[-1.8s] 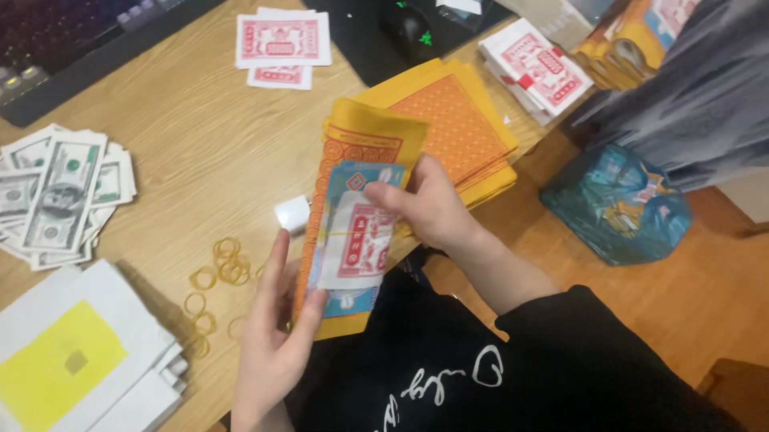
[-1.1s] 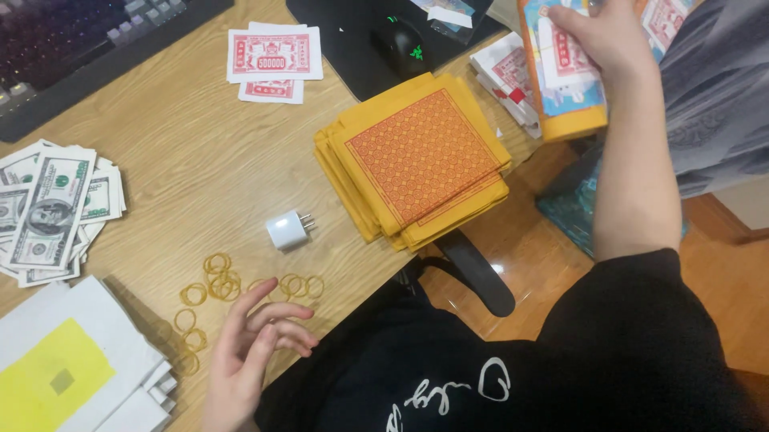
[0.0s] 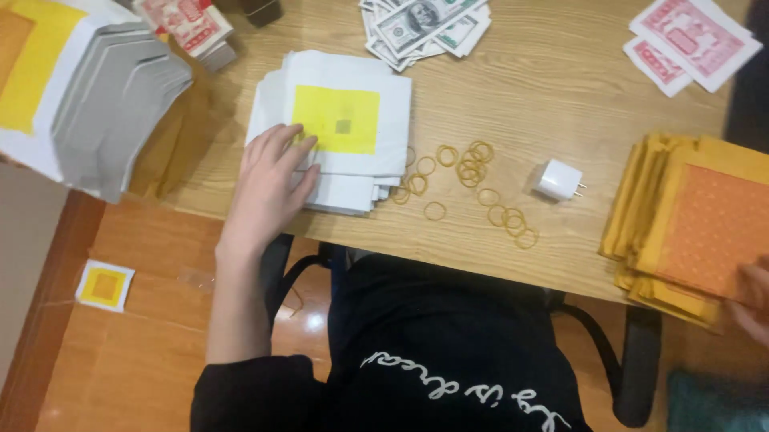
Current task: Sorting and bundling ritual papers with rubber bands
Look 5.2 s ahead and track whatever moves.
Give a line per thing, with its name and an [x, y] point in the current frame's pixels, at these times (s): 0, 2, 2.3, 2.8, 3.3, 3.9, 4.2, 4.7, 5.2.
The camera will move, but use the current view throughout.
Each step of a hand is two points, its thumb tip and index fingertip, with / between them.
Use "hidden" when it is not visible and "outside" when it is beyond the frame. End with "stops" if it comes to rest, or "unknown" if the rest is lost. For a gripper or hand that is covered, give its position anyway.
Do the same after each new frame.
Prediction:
stack of blue ritual banknotes: hidden outside [733, 218] [544, 295] [526, 309] [501, 280] [497, 284] [481, 282] [484, 300]
left hand: [308, 167]/[303, 140] [366, 156]/[380, 156] [627, 307]/[666, 258] [528, 292]/[523, 279] [515, 312]/[537, 282] [507, 263]/[486, 278] [513, 278]/[479, 282] [494, 263]/[495, 262] [497, 260]/[501, 265]
right hand: [729, 302]/[754, 305] outside outside [567, 300]/[571, 280] [573, 273]/[558, 265] [521, 278]/[525, 255] [530, 261]/[537, 259] [563, 309]/[557, 308] [506, 298]/[512, 262]

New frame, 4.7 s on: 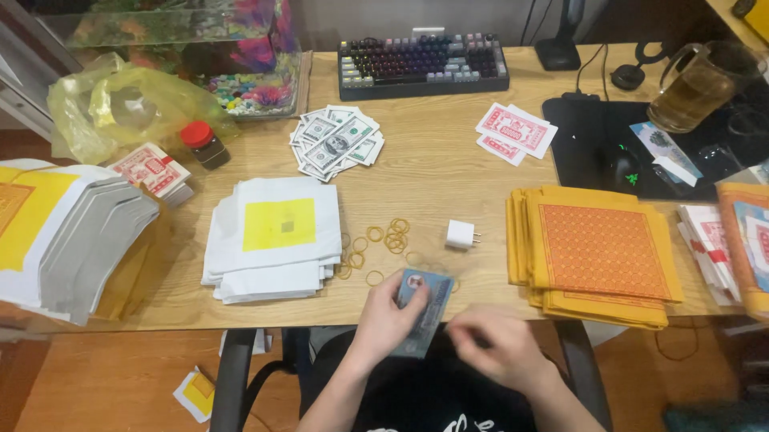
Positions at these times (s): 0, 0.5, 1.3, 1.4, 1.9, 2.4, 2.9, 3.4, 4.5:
stack of blue ritual banknotes: [419, 312] [422, 322] [440, 342] [436, 339] [447, 328] [452, 335] [470, 309] [526, 301] [439, 303]
left hand: [425, 293]/[426, 293] [423, 287]/[429, 292] [436, 292]/[460, 288] [434, 291]/[457, 289] [464, 329]/[460, 279] [471, 359]/[470, 306] [423, 335]/[429, 316] [175, 350]/[120, 337] [453, 279]/[456, 287]
right hand: [477, 307]/[472, 306] [438, 315]/[433, 283] [459, 309]/[451, 301] [459, 311]/[455, 303] [466, 321]/[455, 312] [458, 340]/[451, 332] [507, 314]/[497, 305] [570, 288]/[562, 283] [436, 308]/[439, 274]

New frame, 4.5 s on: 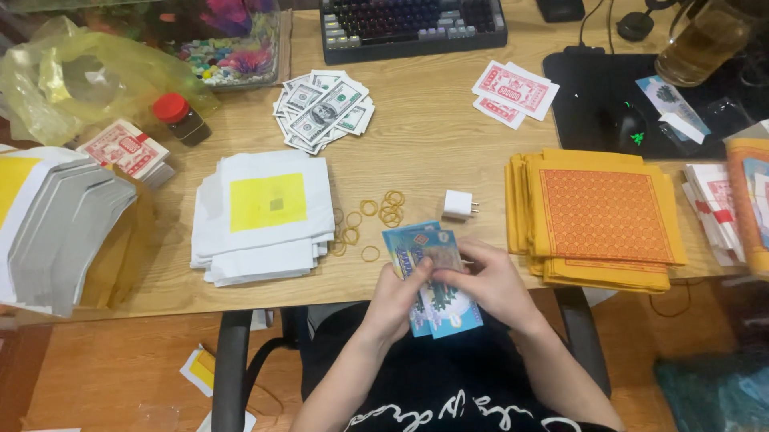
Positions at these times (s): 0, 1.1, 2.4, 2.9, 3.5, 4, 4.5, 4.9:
stack of blue ritual banknotes: [430, 278] [396, 260] [381, 252] [388, 258] [373, 256] [365, 260] [349, 254] [363, 248]
small batch of blue banknotes: hidden [469, 263] [424, 122] [399, 127] stops
small batch of blue banknotes: hidden hidden hidden hidden [398, 224] [384, 234] [364, 231] [418, 101]
left hand: [443, 254]/[447, 261] [423, 245]/[412, 242] [391, 237]/[389, 226] [386, 232]/[385, 229] [375, 228]/[375, 227] [362, 225]/[374, 228] [361, 223]/[363, 223] [366, 225]/[377, 219]
right hand: [427, 283]/[429, 248] [470, 243]/[476, 230] [436, 116]/[441, 100] [389, 248]/[397, 216] [423, 206]/[434, 219] [413, 222]/[417, 213] [401, 216]/[400, 206] [436, 88]/[435, 89]

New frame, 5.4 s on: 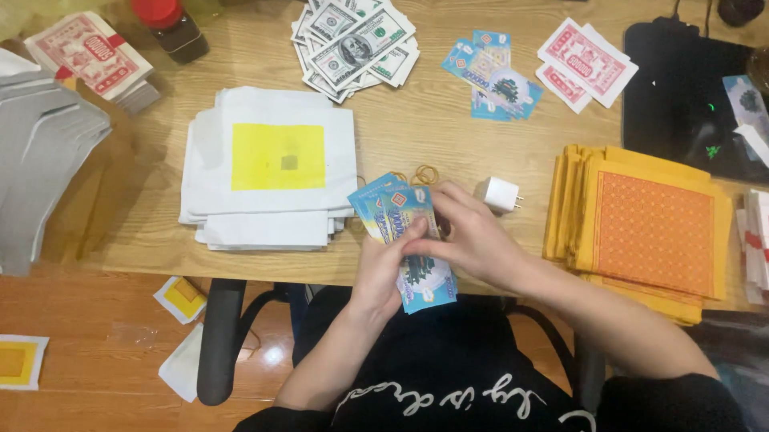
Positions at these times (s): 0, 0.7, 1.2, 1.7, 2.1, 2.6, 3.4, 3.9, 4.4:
stack of blue ritual banknotes: [408, 242] [397, 247] [391, 245] [399, 246] [370, 231] [374, 222] [380, 234] [380, 238] [398, 242]
small batch of blue banknotes: hidden [447, 241] [440, 242] [446, 231] [485, 123] [489, 81] stops
small batch of blue banknotes: hidden hidden hidden hidden hidden hidden [425, 257] [433, 250] [453, 232]
left hand: [424, 215]/[415, 206] [435, 233]/[418, 214] [423, 228]/[412, 211] [434, 233]/[421, 216] [384, 213]/[393, 205] [389, 205]/[394, 198] [417, 218]/[410, 209] [424, 230]/[415, 215] [422, 218]/[422, 213]
right hand: [408, 247]/[411, 201] [440, 233]/[445, 225] [435, 233]/[444, 217] [457, 214]/[452, 193] [507, 115]/[515, 109] [523, 58]/[545, 54] [429, 243]/[437, 237] [435, 241]/[445, 217] [444, 228]/[451, 209]

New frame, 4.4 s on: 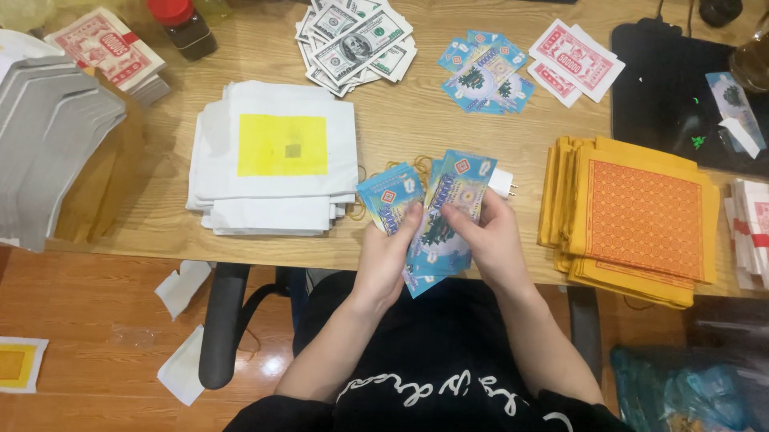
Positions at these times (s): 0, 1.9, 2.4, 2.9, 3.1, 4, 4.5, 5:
stack of blue ritual banknotes: [399, 222] [395, 199] [417, 226] [400, 219] [403, 220] [400, 217] [398, 220] [375, 208]
small batch of blue banknotes: [452, 214] [490, 75] stops
small batch of blue banknotes: hidden hidden hidden [456, 234] [456, 236] [458, 212] [470, 200] [440, 192]
left hand: [421, 197]/[421, 195] [406, 184]/[417, 179] [436, 201]/[433, 203] [430, 213]/[425, 204] [446, 221]/[434, 207] [420, 194]/[426, 194] [434, 220]/[428, 200] [412, 217]/[400, 199]
right hand: [443, 210]/[449, 193] [491, 25]/[514, 17] [432, 238]/[436, 203] [449, 234]/[461, 214] [447, 233]/[454, 216] [459, 201]/[459, 183] [467, 204]/[475, 177] [481, 175]/[486, 159]

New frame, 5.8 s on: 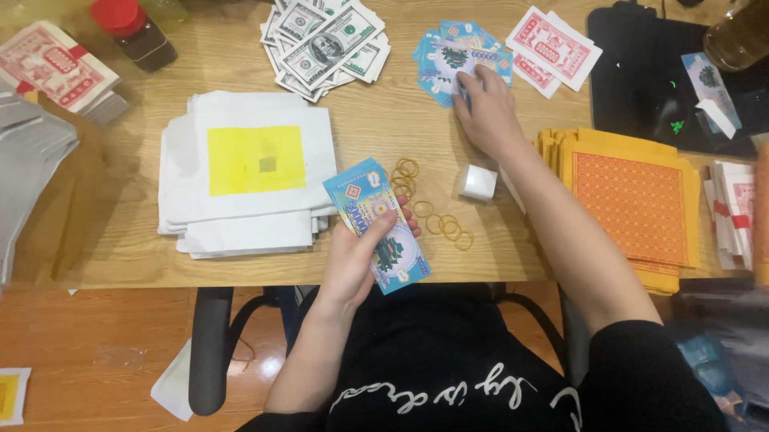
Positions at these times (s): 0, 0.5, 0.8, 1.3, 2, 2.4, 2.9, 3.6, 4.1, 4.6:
stack of blue ritual banknotes: [379, 226] [374, 225] [388, 230] [384, 227] [383, 231] [386, 234] [386, 234] [371, 219] [398, 218] [402, 235]
small batch of blue banknotes: hidden hidden [463, 187] [439, 238] [439, 240] [477, 222] [443, 230] [481, 72] [455, 67] [455, 67]
left hand: [393, 213]/[403, 198] [393, 208]/[385, 195] [394, 205]/[401, 195] [429, 234]/[413, 212] [438, 237]/[418, 214] [400, 210]/[400, 199] [421, 219]/[415, 213] [377, 210]/[382, 188] [414, 211]/[423, 208] [423, 227]/[422, 204]
right hand: [454, 98]/[456, 78] [386, 226]/[388, 176] [458, 188]/[458, 177] [441, 230]/[444, 221] [419, 243]/[433, 223] [468, 201]/[475, 196] [439, 228]/[441, 190] [527, 35]/[519, 37] [472, 18]/outside [432, 239]/[432, 215]

